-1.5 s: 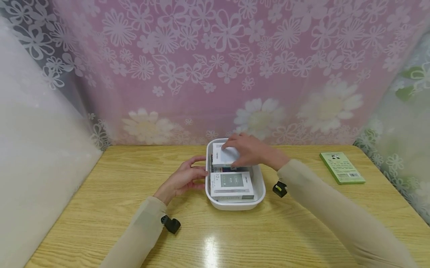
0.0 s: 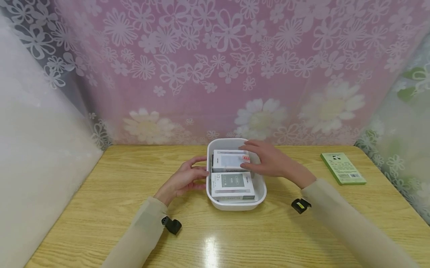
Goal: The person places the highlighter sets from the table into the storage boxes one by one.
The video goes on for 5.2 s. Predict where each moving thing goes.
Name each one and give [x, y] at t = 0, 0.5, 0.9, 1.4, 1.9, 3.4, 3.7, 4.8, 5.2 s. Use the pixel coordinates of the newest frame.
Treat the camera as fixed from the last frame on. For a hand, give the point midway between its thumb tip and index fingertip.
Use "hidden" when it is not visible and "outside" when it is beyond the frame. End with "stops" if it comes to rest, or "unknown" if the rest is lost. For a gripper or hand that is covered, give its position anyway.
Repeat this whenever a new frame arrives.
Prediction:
green panda highlighter box: [343, 168] [343, 168] [343, 168] [343, 168] [343, 168] [340, 167] [338, 165] [323, 164] [315, 164]
right hand: [245, 157] [268, 155] [283, 155] [300, 160] [316, 161] [335, 163] [334, 164] [319, 164] [312, 164]

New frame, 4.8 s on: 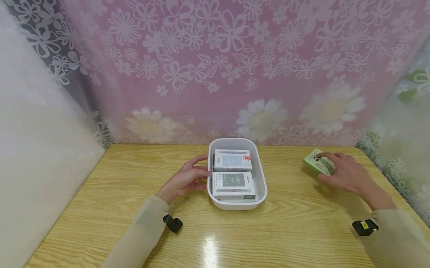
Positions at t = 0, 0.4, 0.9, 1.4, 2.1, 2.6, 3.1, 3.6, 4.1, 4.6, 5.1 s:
green panda highlighter box: [325, 165] [316, 164] [307, 164] [295, 165] [281, 165] [270, 166] [263, 169] [254, 170] [245, 172] [236, 176] [233, 179]
right hand: [320, 165] [313, 165] [305, 166] [296, 168] [282, 168] [273, 171] [266, 173] [257, 174] [248, 177] [241, 181] [237, 186]

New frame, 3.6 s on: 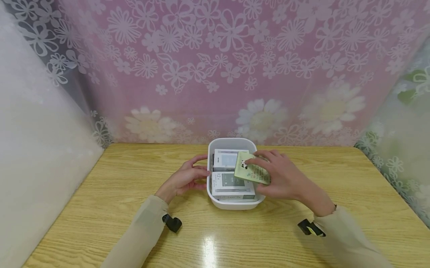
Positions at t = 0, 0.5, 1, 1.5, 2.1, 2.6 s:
green panda highlighter box: [254, 169] [245, 171] [236, 175] [232, 179] stops
right hand: [256, 174] [248, 176] [240, 181] [236, 185] stops

